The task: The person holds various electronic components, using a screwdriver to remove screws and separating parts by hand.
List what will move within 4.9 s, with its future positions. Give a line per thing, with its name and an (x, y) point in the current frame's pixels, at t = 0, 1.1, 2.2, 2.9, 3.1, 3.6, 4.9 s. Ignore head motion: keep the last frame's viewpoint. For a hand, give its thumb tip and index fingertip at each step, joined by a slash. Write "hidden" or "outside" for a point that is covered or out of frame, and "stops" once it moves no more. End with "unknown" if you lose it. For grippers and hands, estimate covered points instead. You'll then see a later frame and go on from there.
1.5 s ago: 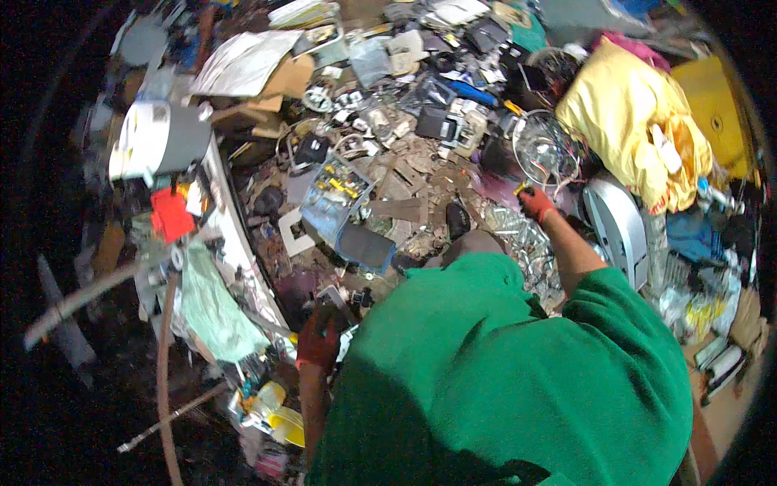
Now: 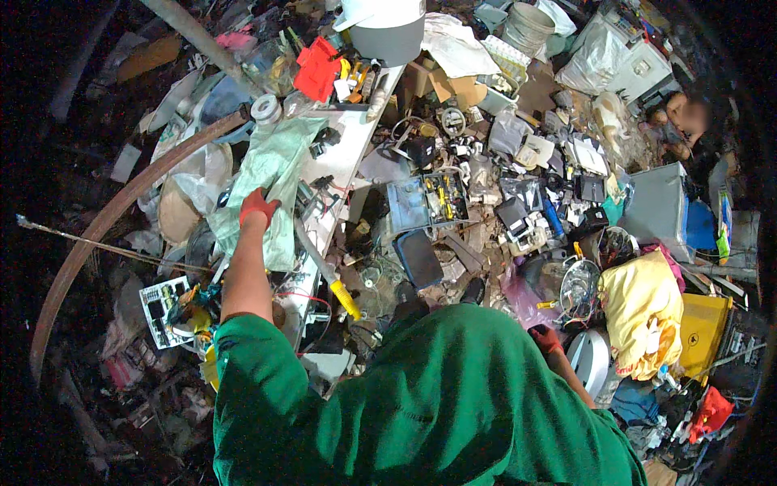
pale green woven sack: (270, 188) (209, 227) (200, 234) (215, 250) stops
yellow-handled screwdriver: hidden hidden hidden (425, 266) (476, 234) (459, 207) hidden
left hand: (278, 200)/(262, 186) (239, 214)/(232, 202) (242, 235)/(233, 230) (385, 252)/(376, 247) (419, 281)/(413, 268) (423, 313)/(420, 304) (343, 273)/(330, 265)
right hand: (530, 329)/(529, 332) (533, 331)/(533, 327) (527, 326)/(526, 324) (443, 280)/(433, 265) (473, 234)/(472, 232) (461, 209)/(463, 201) (333, 223)/(335, 209)

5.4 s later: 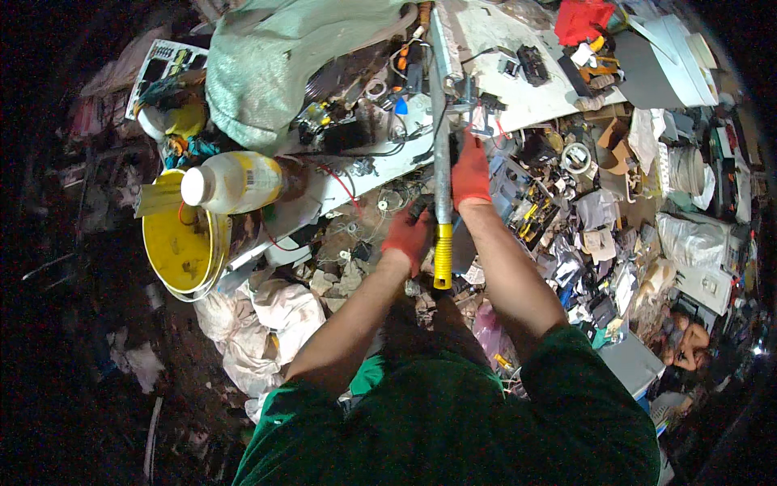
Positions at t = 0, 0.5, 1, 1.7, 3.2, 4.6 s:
metal pole with yellow grip: (442, 158) (442, 158) (442, 158) (442, 158) (442, 158) (475, 116)
left hand: (426, 211)/(423, 204) (417, 213)/(415, 205) (441, 153)/(453, 128) (448, 135)/(445, 127) (465, 265)/(451, 247) (484, 183)/(468, 165)
right hand: (457, 152)/(464, 128) (436, 150)/(451, 130) (485, 187)/(486, 174) (508, 258)/(503, 246) (520, 310)/(519, 308) (501, 96)/(499, 78)

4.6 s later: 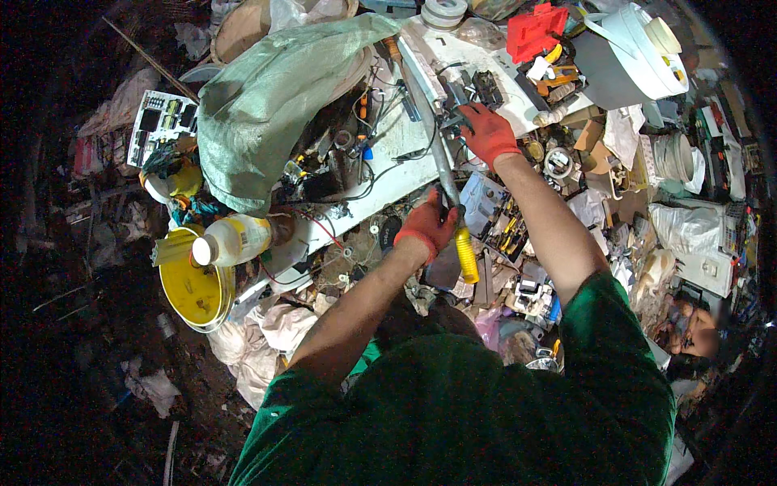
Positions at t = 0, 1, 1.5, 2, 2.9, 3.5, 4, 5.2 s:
short black cable with connector: hidden (331, 84) (488, 262) hidden hidden hidden hidden hidden
left hand: (451, 213)/(437, 196) (349, 138)/(357, 129) (482, 266)/(490, 251) (390, 293)/(398, 278) (344, 245)/(336, 234) (322, 242)/(304, 236) (320, 231)/(307, 225) (307, 252)/(304, 244)
right hand: (464, 127)/(462, 109) (521, 262)/(520, 250) (520, 293)/(535, 263) (595, 128)/(593, 123) (528, 308)/(525, 302) (510, 309)/(512, 302) (502, 265)/(500, 251) (352, 217)/(351, 194)

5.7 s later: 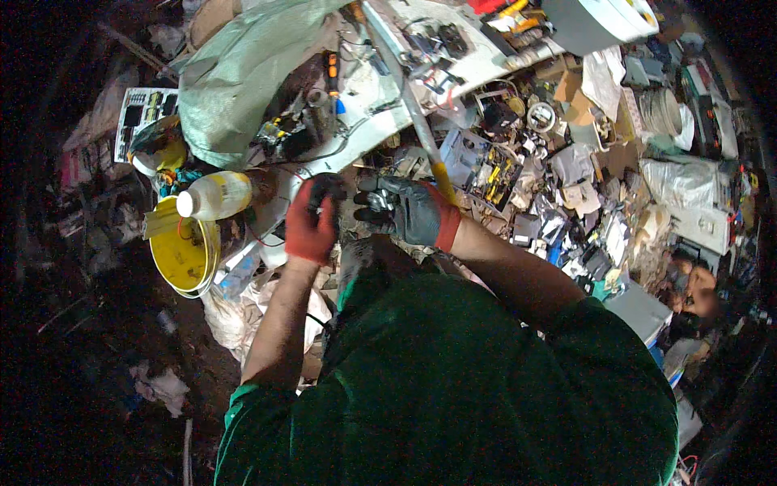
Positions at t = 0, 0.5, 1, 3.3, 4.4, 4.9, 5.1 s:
small chrome socket pieces: (384, 200) (443, 223) (475, 243) (515, 259) hidden (513, 266) (514, 267)
cylindrical metal socket: hidden hidden hidden hidden (459, 243) (486, 273) (499, 290)
left hand: (333, 203)/(331, 184) (354, 223)/(351, 203) (406, 251)/(407, 233) (277, 120)/(266, 126) (418, 252)/(423, 208) (459, 301)/(455, 255) (476, 321)/(483, 271)
right hand: (387, 189)/(364, 187) (482, 225)/(441, 198) (499, 275)/(494, 221) (517, 260)/(509, 248) (472, 282)/(481, 219) (508, 300)/(510, 252) (537, 303)/(517, 271)

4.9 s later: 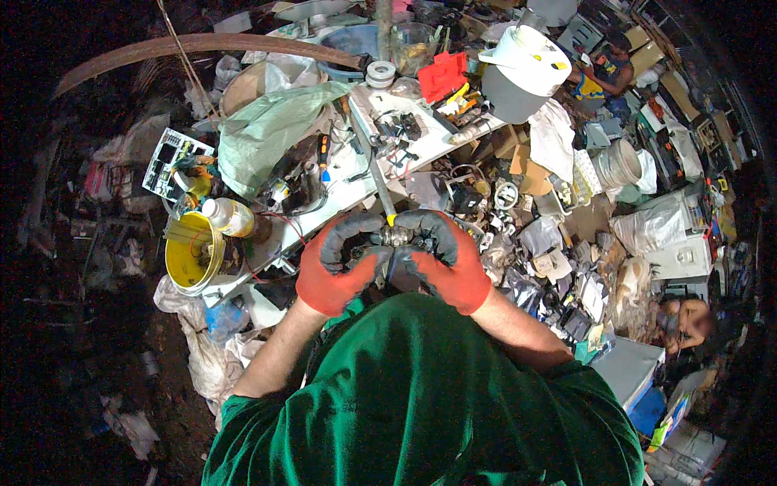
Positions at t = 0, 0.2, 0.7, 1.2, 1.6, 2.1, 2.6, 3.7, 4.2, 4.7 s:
small chrome socket pieces: (421, 243) (423, 245) (429, 250) (416, 261) (415, 263) hidden hidden (426, 265) (412, 262) (400, 259)
cylindrical metal socket: (393, 236) (400, 241) (402, 242) (391, 252) (386, 254) (407, 241) (402, 254) (396, 251) (392, 251) hidden
left hand: (377, 258)/(373, 226) (389, 271)/(388, 229) (378, 264)/(378, 227) (363, 264)/(372, 243) (357, 265)/(370, 243) (376, 267)/(365, 233) (375, 275)/(375, 239) (353, 278)/(359, 248) (383, 271)/(379, 234) (358, 252)/(360, 233)
right hand: (412, 255)/(407, 219) (428, 247)/(410, 227) (410, 268)/(412, 224) (396, 283)/(404, 231) (395, 285)/(399, 232) (418, 262)/(409, 230) (412, 279)/(405, 244) (405, 277)/(409, 234) (416, 251)/(405, 241) (421, 221)/(389, 235)

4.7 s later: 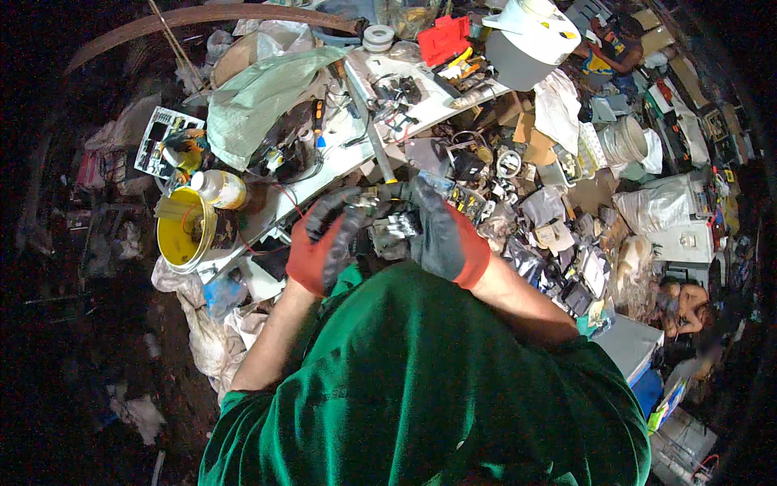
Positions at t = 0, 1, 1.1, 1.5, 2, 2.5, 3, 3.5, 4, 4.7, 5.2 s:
small chrome socket pieces: (398, 226) (398, 232) (396, 234) (384, 223) (376, 212) (384, 208) (395, 204) hidden hidden hidden hidden
black ratchet tool: hidden hidden hidden hidden hidden hidden (302, 151) (352, 185) (363, 207) (395, 248) (371, 274)
small clear plastic parts case: hidden hidden hidden hidden (277, 138) (277, 138) (277, 138) (277, 138) (277, 138) (291, 135) (302, 133)
left hand: (354, 219)/(355, 199) (306, 217)/(292, 206) (302, 215)/(285, 205) (300, 153)/(279, 154) (286, 171)/(273, 171) (273, 165)/(270, 166) (294, 158)/(296, 149) (327, 198)/(332, 184) (320, 200)/(322, 188) (280, 144)/(282, 137) (288, 149)/(299, 132)
right hand: (421, 185)/(387, 200) (393, 202)/(394, 216) (391, 204)/(391, 216) (379, 212)/(371, 212) (371, 197)/(365, 202) (386, 207)/(380, 213) (393, 196)/(386, 175) (393, 197)/(390, 174) (412, 197)/(405, 192) (416, 222)/(405, 215) (382, 271)/(360, 252)

